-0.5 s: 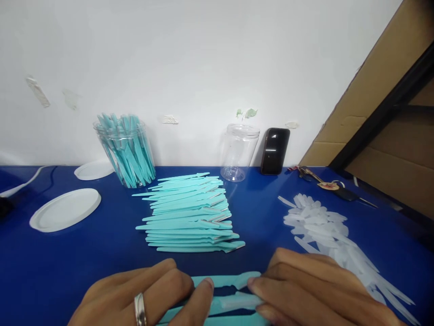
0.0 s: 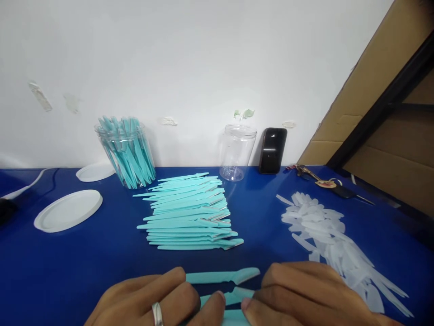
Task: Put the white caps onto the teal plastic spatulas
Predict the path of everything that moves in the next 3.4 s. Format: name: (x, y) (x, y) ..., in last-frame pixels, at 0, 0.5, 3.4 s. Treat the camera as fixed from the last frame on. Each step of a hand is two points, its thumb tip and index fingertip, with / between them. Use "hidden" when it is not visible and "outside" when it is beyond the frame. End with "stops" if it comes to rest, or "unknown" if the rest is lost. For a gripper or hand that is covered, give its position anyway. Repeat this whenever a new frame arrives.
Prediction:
teal plastic spatula: hidden (203, 261) (209, 282)
translucent white cap: hidden (234, 260) (247, 274)
teal plastic spatula: (200, 246) (200, 246) (190, 249)
translucent white cap: (285, 199) (285, 199) (266, 194)

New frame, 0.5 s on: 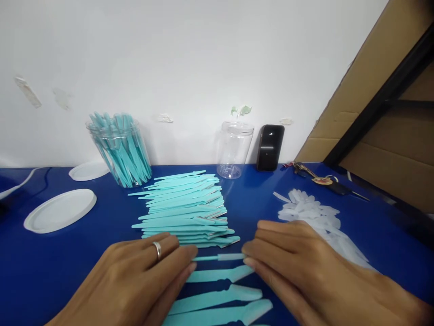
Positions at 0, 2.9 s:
teal plastic spatula: (200, 259) (206, 280)
translucent white cap: (231, 257) (245, 271)
teal plastic spatula: (202, 244) (188, 247)
translucent white cap: (281, 197) (264, 191)
right hand: (252, 259)/(260, 286) (268, 195)/(270, 200)

